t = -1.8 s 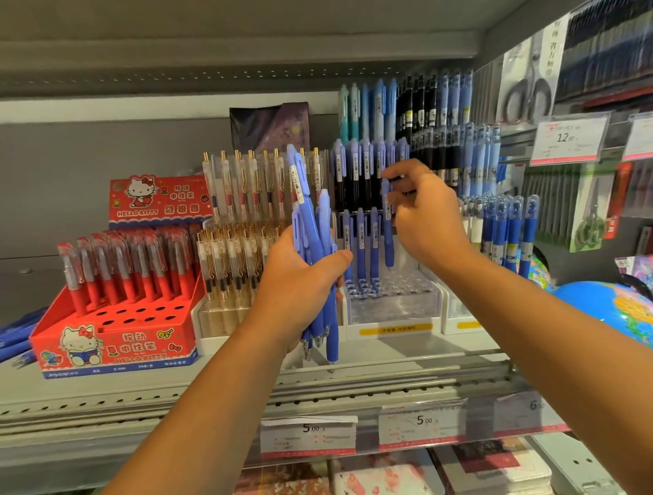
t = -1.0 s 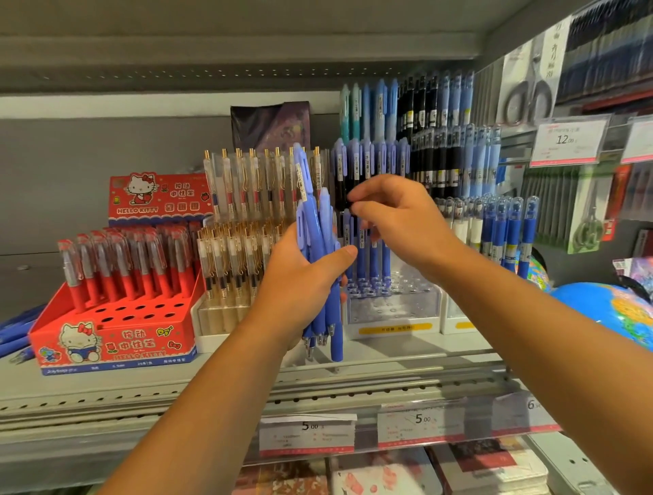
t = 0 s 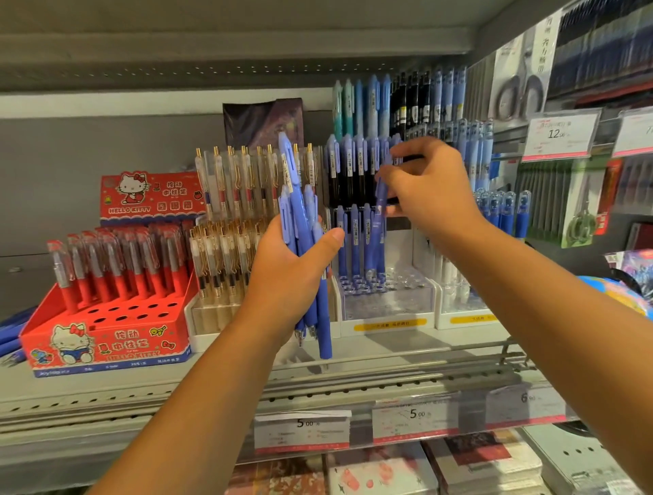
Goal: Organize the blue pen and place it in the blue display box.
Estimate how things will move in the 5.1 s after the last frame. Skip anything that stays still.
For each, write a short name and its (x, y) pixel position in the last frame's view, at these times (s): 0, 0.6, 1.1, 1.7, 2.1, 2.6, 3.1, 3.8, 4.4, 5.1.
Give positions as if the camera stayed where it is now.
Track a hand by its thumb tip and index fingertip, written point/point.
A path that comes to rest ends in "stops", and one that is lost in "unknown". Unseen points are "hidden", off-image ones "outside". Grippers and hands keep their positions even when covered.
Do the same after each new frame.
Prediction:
bunch of blue pens: (305, 243) (305, 243) (304, 243) (312, 243) (306, 243) (308, 242) (309, 241) (298, 253) stops
blue pen: (380, 216) (390, 239) (391, 243) (391, 243) (391, 243) (391, 243) (391, 243) (391, 243) hidden hidden
blue pen: hidden hidden hidden (331, 284) (399, 224) (405, 235) (404, 249) stops
blue pen: hidden hidden hidden hidden hidden hidden hidden (345, 202) (340, 247) (337, 248)
left hand: (336, 224)/(318, 205) (336, 226)/(320, 210) (338, 225)/(319, 207) (355, 234)/(332, 204) (339, 228)/(323, 213) (340, 232)/(326, 216) (347, 235)/(326, 222) (315, 213)/(313, 205) (322, 214)/(319, 212) (325, 215)/(323, 209)
right hand: (384, 165)/(390, 154) (386, 195)/(390, 183) (394, 189)/(381, 190) (338, 227)/(338, 231) (410, 174)/(410, 174) (416, 179)/(418, 179) (395, 188)/(389, 188) (350, 174)/(365, 141) (333, 233)/(345, 211) (323, 201)/(326, 190)

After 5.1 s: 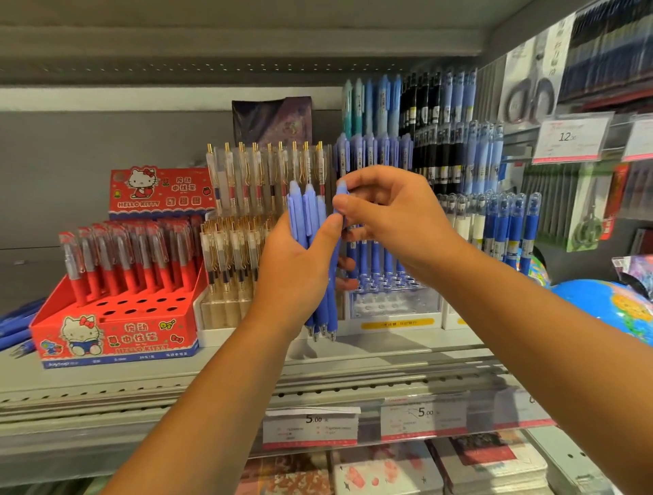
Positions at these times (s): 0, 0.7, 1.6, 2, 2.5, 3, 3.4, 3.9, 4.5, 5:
blue pen: (336, 250) (368, 235) (366, 244) stops
blue pen: hidden hidden (333, 268) (363, 234) (382, 237) (380, 246) stops
blue pen: hidden hidden hidden hidden hidden hidden (353, 271) (402, 219) (394, 243) (394, 248)
left hand: (337, 212)/(336, 206) (333, 212)/(326, 208) (341, 216)/(336, 213) (335, 213)/(334, 213) (318, 204)/(324, 234) (332, 208)/(331, 213) (356, 220)/(358, 214) (333, 212)/(341, 222) (328, 227)/(347, 230) (336, 213)/(347, 213)
right hand: (336, 199)/(338, 188) (366, 200)/(370, 191) (338, 209)/(329, 209) (382, 181)/(374, 179) (385, 195)/(385, 194) (370, 192)/(368, 186) (339, 208)/(336, 208) (402, 169)/(413, 167) (384, 221)/(399, 207) (339, 206)/(340, 221)

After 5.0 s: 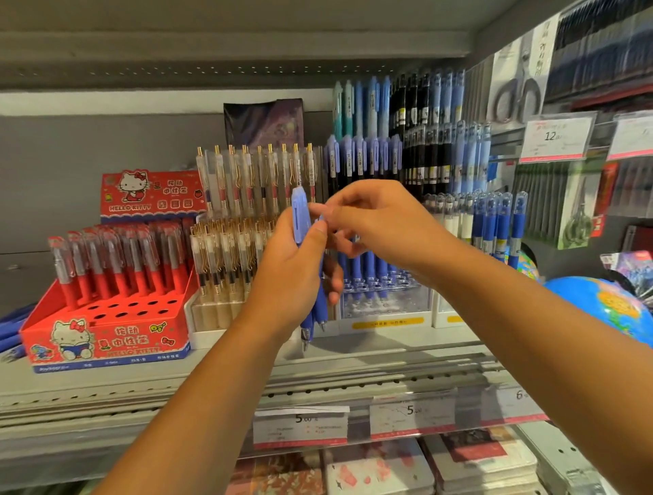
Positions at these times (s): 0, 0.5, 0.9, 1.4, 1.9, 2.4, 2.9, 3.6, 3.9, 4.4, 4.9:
blue pen: (320, 270) (324, 265) (390, 216) (392, 244) (386, 252) (386, 252) (386, 252) (386, 252) hidden hidden hidden
blue pen: hidden hidden hidden (318, 249) (327, 244) (342, 243) (407, 225) (406, 252) hidden hidden hidden
blue pen: hidden hidden hidden hidden hidden (315, 259) (309, 263) (338, 266) (339, 263) (357, 227) (344, 249)
left hand: (324, 214)/(335, 214) (322, 217)/(342, 212) (316, 214)/(335, 216) (325, 244)/(332, 236) (328, 225)/(340, 215) (336, 228)/(350, 213) (318, 220)/(346, 229) (343, 236)/(338, 215) (349, 234)/(345, 214) (329, 274)/(303, 209) (326, 275)/(304, 210)
right hand: (327, 207)/(329, 222) (338, 210)/(333, 201) (393, 155)/(391, 154) (389, 201)/(395, 201) (355, 174)/(352, 181) (349, 191)/(350, 181) (417, 178)/(402, 170) (412, 204)/(399, 200) (329, 226)/(333, 216) (360, 192)/(363, 173) (331, 232)/(344, 218)

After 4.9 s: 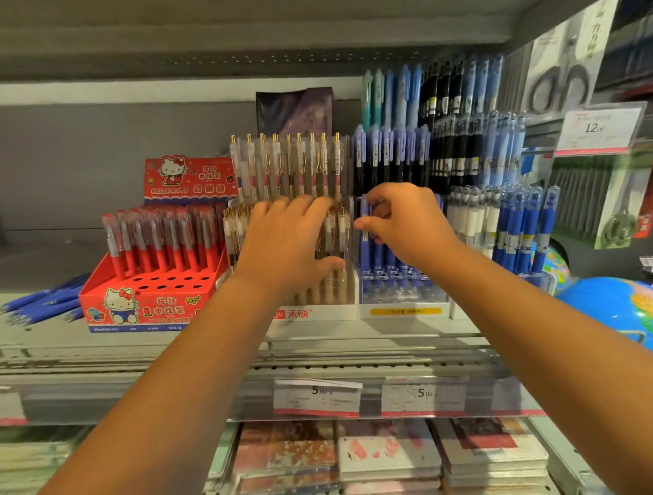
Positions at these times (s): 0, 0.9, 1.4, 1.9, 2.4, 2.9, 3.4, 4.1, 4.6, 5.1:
bunch of blue pens: (46, 303) (46, 303) (46, 303) (30, 303) (51, 302) (6, 229) (137, 211) (334, 191) (348, 220) (335, 230)
blue pen: (365, 237) (317, 243) hidden hidden hidden hidden hidden hidden hidden hidden
blue pen: hidden hidden (52, 309) (114, 304) (97, 287) (78, 224) (253, 223) (404, 203) (394, 233) (383, 233)
left hand: (347, 261)/(329, 198) (59, 304)/(57, 276) outside (83, 302)/(41, 311) (64, 300)/(85, 300) (25, 242)/(51, 240) (181, 250)/(183, 231) (368, 193)/(357, 195) (368, 229)/(370, 222) (354, 232)/(353, 226)
right hand: (354, 220)/(367, 208) (146, 267)/(148, 252) (31, 271)/(24, 268) (91, 299)/(97, 295) (84, 282)/(87, 282) (62, 235)/(70, 200) (240, 203)/(238, 197) (393, 185)/(424, 155) (372, 215)/(391, 196) (387, 200)/(384, 192)

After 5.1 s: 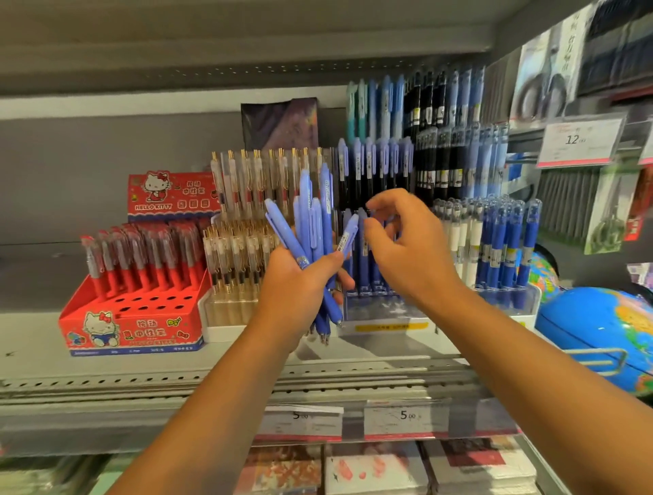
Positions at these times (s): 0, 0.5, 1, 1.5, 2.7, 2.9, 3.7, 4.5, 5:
blue pen: (341, 255) (344, 259) (382, 231) (376, 250) stops
blue pen: hidden hidden hidden hidden (395, 236) (392, 249) (385, 255) stops
blue pen: hidden hidden hidden hidden hidden hidden (336, 277) (405, 243) (405, 251)
left hand: (335, 250)/(334, 243) (337, 243)/(338, 249) (331, 242)/(335, 269) (335, 247)/(341, 267) (343, 249)/(350, 262) (342, 251)/(351, 254) (337, 244)/(347, 240) (339, 246)/(348, 243) (340, 245)/(345, 230)
right hand: (367, 217)/(365, 209) (361, 224)/(364, 207) (392, 193)/(390, 175) (381, 224)/(377, 207) (403, 197)/(405, 181) (393, 222)/(397, 208) (354, 234)/(349, 230) (402, 202)/(410, 196) (400, 225)/(418, 212)

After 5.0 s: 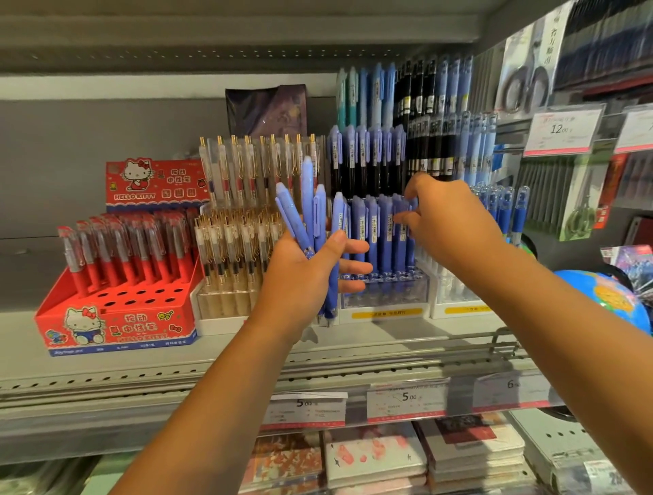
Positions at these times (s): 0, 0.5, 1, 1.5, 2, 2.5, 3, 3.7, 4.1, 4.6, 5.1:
bunch of blue pens: (315, 238) (322, 241) (316, 240) (315, 238) (315, 240) (291, 230) (303, 229) hidden hidden hidden hidden
blue pen: hidden (351, 254) (419, 215) (414, 238) (414, 244) (413, 250) hidden hidden hidden hidden hidden
blue pen: hidden hidden hidden (329, 241) (336, 243) (372, 217) (347, 241) (347, 241) (347, 241) (347, 241) hidden
blue pen: hidden hidden hidden hidden hidden hidden hidden (336, 213) (360, 212) (369, 221) (362, 242)
blue pen: hidden hidden hidden hidden hidden hidden hidden (316, 237) (319, 241) (322, 246) (338, 244)
left hand: (340, 231)/(345, 216) (347, 239)/(353, 231) (340, 224)/(340, 237) (344, 226)/(336, 233) (355, 234)/(352, 229) (306, 214)/(319, 226) (323, 217)/(329, 229) (331, 222)/(346, 217) (332, 227)/(349, 222) (318, 227)/(343, 228) (339, 230)/(345, 216)
right hand: (396, 212)/(413, 199) (357, 211)/(362, 210) (425, 172)/(427, 162) (429, 209)/(425, 196) (336, 211)/(341, 213) (387, 179)/(387, 158) (350, 215)/(345, 197) (355, 186)/(351, 173) (365, 181)/(369, 161) (357, 198)/(375, 170) (348, 236)/(363, 201)

